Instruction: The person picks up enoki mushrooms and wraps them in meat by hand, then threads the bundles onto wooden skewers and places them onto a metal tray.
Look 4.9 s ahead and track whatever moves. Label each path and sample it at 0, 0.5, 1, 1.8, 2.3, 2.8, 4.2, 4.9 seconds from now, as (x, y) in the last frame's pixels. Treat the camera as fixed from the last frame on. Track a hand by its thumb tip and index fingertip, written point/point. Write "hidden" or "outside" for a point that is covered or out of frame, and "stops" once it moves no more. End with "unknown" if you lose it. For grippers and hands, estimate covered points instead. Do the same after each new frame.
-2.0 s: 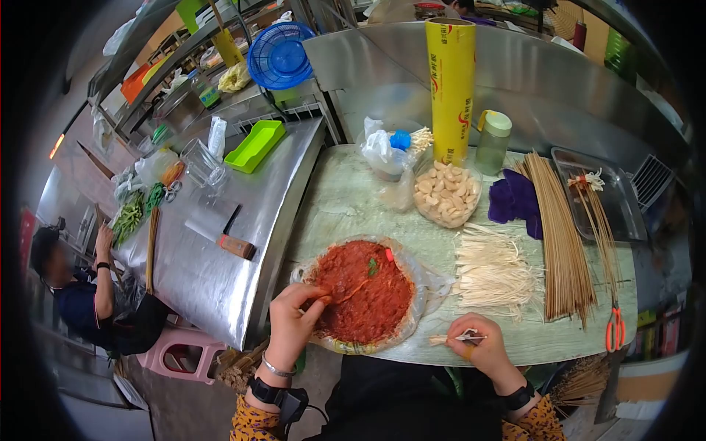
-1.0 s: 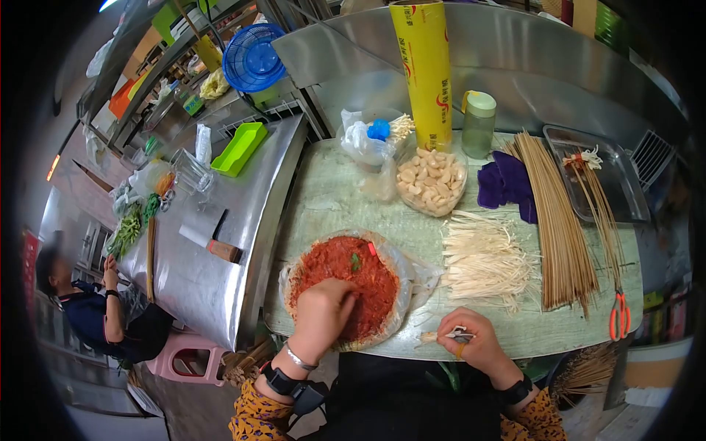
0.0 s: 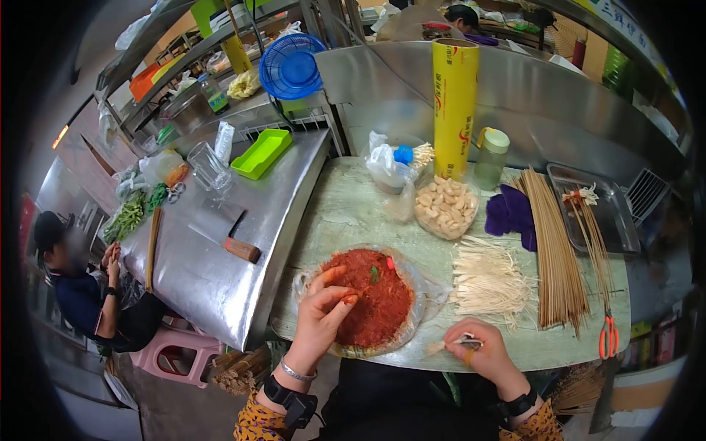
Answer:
small enoki mushroom bunch: (452, 343) (403, 325) (386, 299) (391, 299) (389, 270) (402, 297) (394, 288) (393, 281)
red marinated meat slice: (346, 298) (381, 323) (365, 307) (372, 309) (376, 284) (383, 304) (385, 304) (380, 299)
pair of wooden skewers: hidden hidden hidden (570, 260) (497, 277) (506, 296) (505, 299) (492, 352)
left hand: (350, 297)/(352, 292) (378, 327)/(387, 318) (373, 315)/(376, 304) (367, 310)/(368, 298) (363, 293)/(364, 280) (371, 310)/(374, 298) (370, 309)/(372, 293) (368, 308)/(367, 292)
right hand: (448, 349)/(451, 342) (401, 333)/(403, 325) (487, 284)/(489, 270) (564, 246)/(566, 251) (466, 293)/(463, 289) (468, 291)/(452, 291) (473, 302)/(457, 302) (443, 328)/(432, 324)

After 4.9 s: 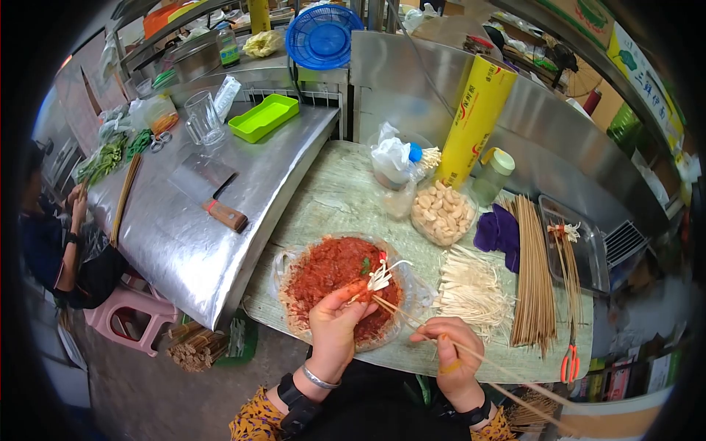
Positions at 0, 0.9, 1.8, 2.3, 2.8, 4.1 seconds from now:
small enoki mushroom bunch: (379, 277) (359, 266) (374, 241) (574, 231) stops
red marinated meat slice: (364, 293) (345, 283) (364, 258) (562, 227) stops
pair of wooden skewers: (474, 361) (431, 356) (468, 313) (569, 289) (569, 289) hidden
left hand: (361, 302)/(362, 285) (346, 293)/(340, 273) (337, 292)/(317, 258) (350, 300)/(342, 271) (339, 297)/(331, 271) (345, 300)/(343, 281)
right hand: (447, 332)/(434, 327) (399, 330)/(397, 320) (520, 331)/(508, 322) (593, 283)/(589, 275) (545, 283)/(542, 280) (562, 261)/(562, 254)

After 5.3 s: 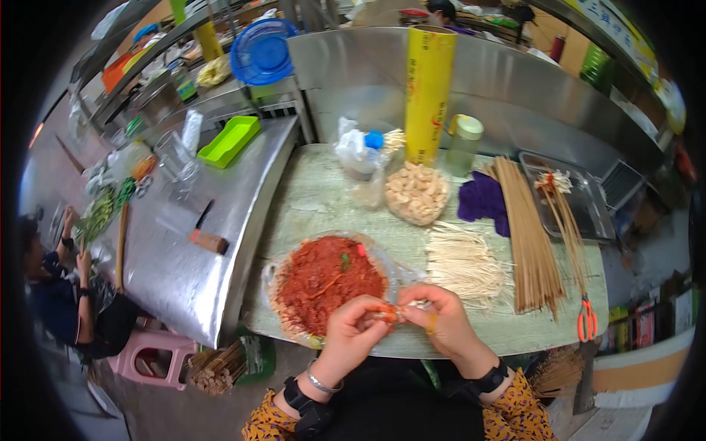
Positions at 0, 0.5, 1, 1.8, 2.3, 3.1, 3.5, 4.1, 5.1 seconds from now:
small enoki mushroom bunch: (404, 311) (436, 327) (436, 329) (436, 329) (436, 329) (376, 316) (384, 308) (373, 295) (349, 274)
red marinated meat slice: hidden hidden hidden (349, 275) (346, 281) (353, 312) (361, 309) (352, 300) (335, 286)
pair of wooden skewers: hidden hidden hidden hidden hidden hidden hidden (535, 246) (452, 284)
left hand: (386, 322)/(388, 308) (301, 293)/(300, 285) (372, 289)/(379, 280) (345, 280)/(348, 277) (344, 287)/(347, 283) (347, 305)/(358, 301) (357, 315)/(357, 303) (351, 303)/(347, 292) (333, 290)/(331, 276)
right hand: (404, 317)/(402, 305) (431, 331)/(434, 325) (431, 333)/(435, 328) (433, 333)/(436, 328) (432, 334)/(435, 328) (387, 323)/(388, 314) (389, 315)/(392, 302) (532, 239)/(538, 240) (406, 307)/(397, 303)

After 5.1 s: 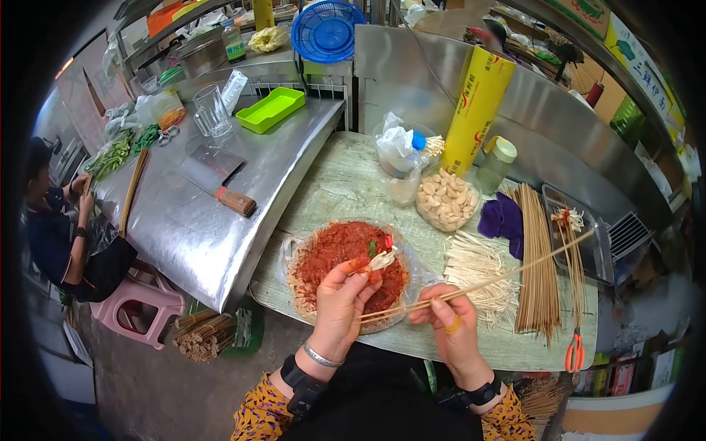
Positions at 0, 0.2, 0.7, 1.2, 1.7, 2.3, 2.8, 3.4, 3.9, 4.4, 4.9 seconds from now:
small enoki mushroom bunch: (382, 260) (383, 266) (393, 287) (397, 284) (383, 269) (382, 270) (380, 269) (376, 256) (369, 247) (580, 192) (577, 214)
red marinated meat slice: (365, 270) (364, 274) (372, 287) (377, 289) (368, 280) (367, 283) (369, 283) (362, 270) (357, 262) (569, 189) (562, 212)
pair of wooden skewers: (480, 286) (482, 316) (493, 287) (504, 293) (492, 307) (490, 308) (490, 309) (437, 351) (445, 360) (591, 272) (580, 273)
left hand: (362, 273)/(363, 259) (361, 278)/(361, 266) (367, 297)/(369, 285) (373, 295)/(374, 280) (361, 284)/(362, 270) (360, 287)/(364, 274) (362, 289)/(368, 274) (359, 281)/(359, 266) (347, 275)/(346, 260) (353, 272)/(350, 250) (346, 269)/(341, 252)
right hand: (435, 300)/(425, 295) (426, 319)/(416, 321) (468, 281)/(452, 285) (465, 287)/(450, 294) (461, 299)/(448, 301) (458, 298)/(446, 299) (450, 300)/(435, 299) (409, 319)/(405, 311) (400, 312)/(400, 298) (592, 261)/(590, 251) (553, 254)/(548, 251)

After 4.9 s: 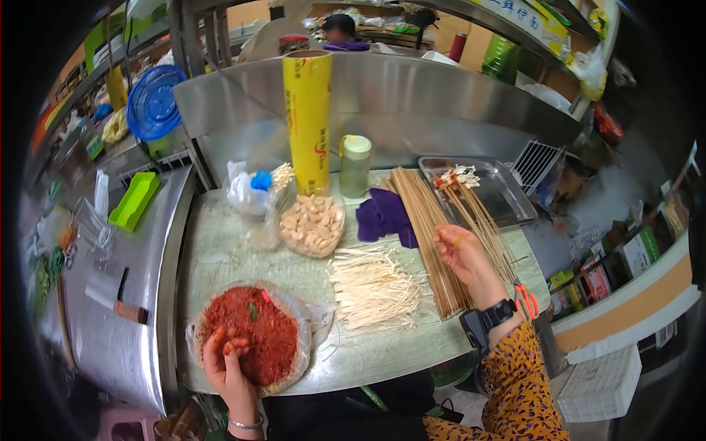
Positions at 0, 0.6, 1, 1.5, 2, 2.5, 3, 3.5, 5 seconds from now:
small enoki mushroom bunch: hidden (344, 252) (372, 236) (387, 257) (391, 300) (385, 307) (401, 273) (314, 331) (341, 352)
left hand: (229, 346)/(220, 330) (234, 349)/(226, 334) (235, 350)/(228, 337) (240, 351)/(230, 337) (240, 351)/(232, 337) (239, 351)/(232, 338) (238, 353)/(232, 339) (288, 363)/(287, 339) (213, 348)/(211, 341)
right hand: (445, 232)/(438, 231) (350, 253)/(349, 244) (378, 232)/(374, 226) (404, 236)/(402, 231) (389, 282)/(386, 279) (381, 296)/(383, 287) (419, 256)/(416, 248) (322, 334)/(319, 327) (340, 359)/(341, 352)

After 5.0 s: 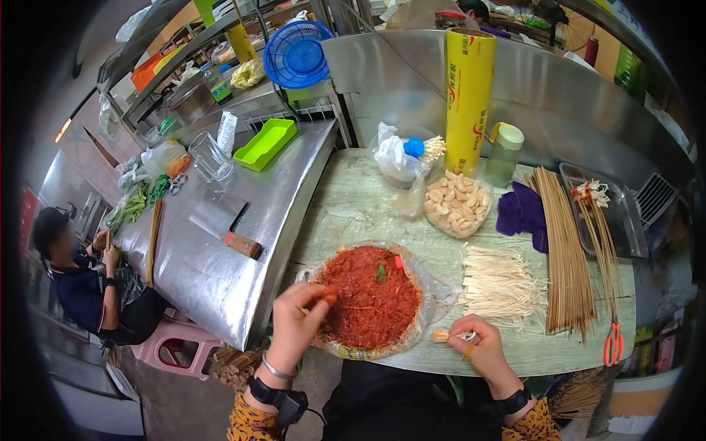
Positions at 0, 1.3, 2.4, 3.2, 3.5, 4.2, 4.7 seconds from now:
small enoki mushroom bunch: (453, 336) hidden (432, 339) (402, 325) (412, 327) (410, 310) (409, 309)
red marinated meat slice: (330, 295) (343, 282) (362, 301) (378, 323) (388, 330) (385, 319) (384, 319)
left hand: (330, 300)/(331, 292) (345, 284)/(340, 276) (367, 304)/(369, 300) (379, 318)/(390, 315) (395, 336)/(400, 320) (382, 320)/(380, 311) (383, 321)/(382, 311)

